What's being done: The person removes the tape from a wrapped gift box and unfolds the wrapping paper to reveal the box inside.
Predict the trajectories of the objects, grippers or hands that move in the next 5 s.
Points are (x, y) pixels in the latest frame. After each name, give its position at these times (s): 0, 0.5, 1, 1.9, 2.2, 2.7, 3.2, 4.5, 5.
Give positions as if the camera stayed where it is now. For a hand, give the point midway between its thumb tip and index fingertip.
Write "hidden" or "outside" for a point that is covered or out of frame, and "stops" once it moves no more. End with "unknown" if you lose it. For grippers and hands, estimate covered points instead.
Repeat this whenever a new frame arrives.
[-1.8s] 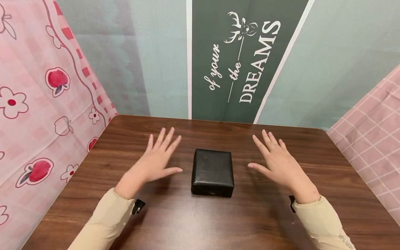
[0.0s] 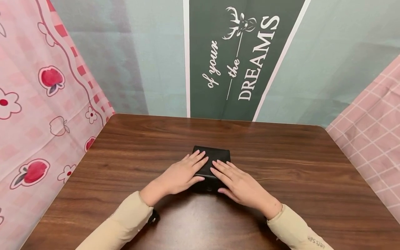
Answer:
black wrapping paper: (211, 169) (209, 167) (212, 165) (212, 163) (211, 162) (210, 167) (209, 170) (207, 168) (208, 181)
left hand: (210, 170) (209, 168) (207, 172) (207, 167) (207, 166) (207, 165) (207, 161) (204, 172) (207, 182)
right hand: (218, 182) (222, 179) (224, 172) (226, 169) (225, 168) (225, 166) (225, 164) (217, 175) (221, 187)

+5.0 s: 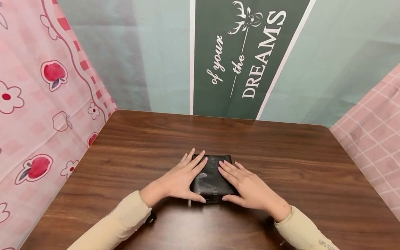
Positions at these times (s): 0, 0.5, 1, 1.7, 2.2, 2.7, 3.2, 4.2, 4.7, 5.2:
left hand: (210, 180) (211, 193) (210, 189) (216, 178) (216, 178) unknown
right hand: (224, 185) (237, 173) (237, 166) (238, 175) (238, 177) (239, 175) (237, 176) (245, 176) (256, 178) (263, 185)

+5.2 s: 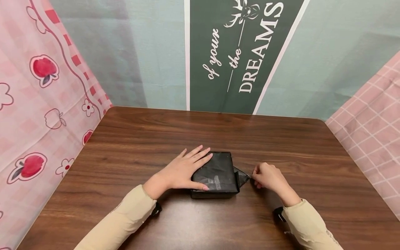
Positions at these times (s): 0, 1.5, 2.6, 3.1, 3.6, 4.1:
black wrapping paper: (216, 174) (208, 174) stops
right hand: (260, 180) (215, 167) (215, 167) unknown

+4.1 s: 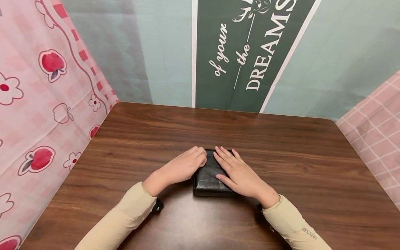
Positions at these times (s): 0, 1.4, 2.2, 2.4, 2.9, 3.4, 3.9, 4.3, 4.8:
left hand: (206, 164) (203, 167) (196, 167) (196, 168) (195, 168) (192, 168) (187, 169) (175, 174) (169, 166)

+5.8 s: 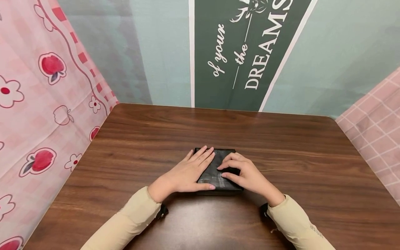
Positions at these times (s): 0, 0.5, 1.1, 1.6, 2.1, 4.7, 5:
black wrapping paper: (215, 172) (214, 172) (215, 172) (216, 171) (216, 171) (219, 203) (219, 202)
right hand: (224, 175) (223, 177) (228, 181) (230, 193) (233, 189) (260, 209) (245, 153)

